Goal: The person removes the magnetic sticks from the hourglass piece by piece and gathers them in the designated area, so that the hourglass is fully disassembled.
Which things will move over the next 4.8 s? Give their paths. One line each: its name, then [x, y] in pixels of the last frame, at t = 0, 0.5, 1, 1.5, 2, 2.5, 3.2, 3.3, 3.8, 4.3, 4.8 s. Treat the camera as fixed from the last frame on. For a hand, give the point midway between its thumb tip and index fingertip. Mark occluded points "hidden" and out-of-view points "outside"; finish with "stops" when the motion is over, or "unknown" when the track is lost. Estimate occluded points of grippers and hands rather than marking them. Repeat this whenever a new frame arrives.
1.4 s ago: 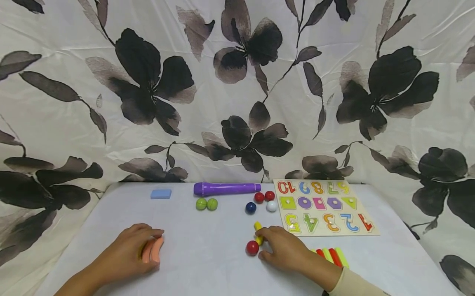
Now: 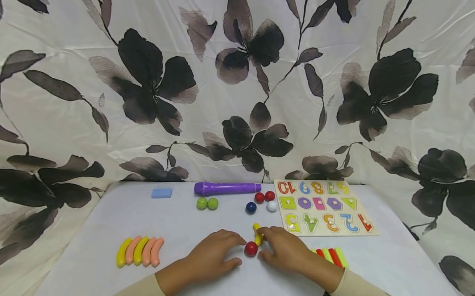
red magnetic ball: [251, 249] [252, 248] [250, 249] [231, 230] [204, 211] [190, 204] stops
yellow curved magnetic stick: [258, 234] [258, 233] [257, 234] [257, 235] [257, 236] [257, 235] [257, 236] [257, 236] [256, 237] [252, 244] [250, 245]
left hand: [237, 251] [248, 249] [245, 250] [226, 228] [200, 211] [185, 204] [182, 203] [182, 202] [201, 212] [239, 244] [245, 246]
right hand: [250, 243] [250, 232] [248, 234] [247, 235] [247, 235] [247, 235] [247, 235] [248, 235] [247, 237] [252, 236] [255, 233]

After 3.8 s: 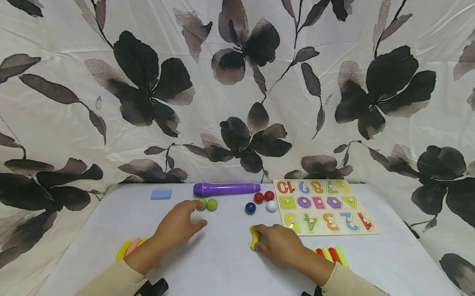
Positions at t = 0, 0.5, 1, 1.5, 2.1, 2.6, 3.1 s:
yellow curved magnetic stick: [255, 238] [251, 244] [249, 245] [237, 247] [227, 244] [204, 246] [182, 248]
left hand: [200, 213] [239, 245] [245, 246] [237, 246] [227, 243] [203, 244] [183, 248]

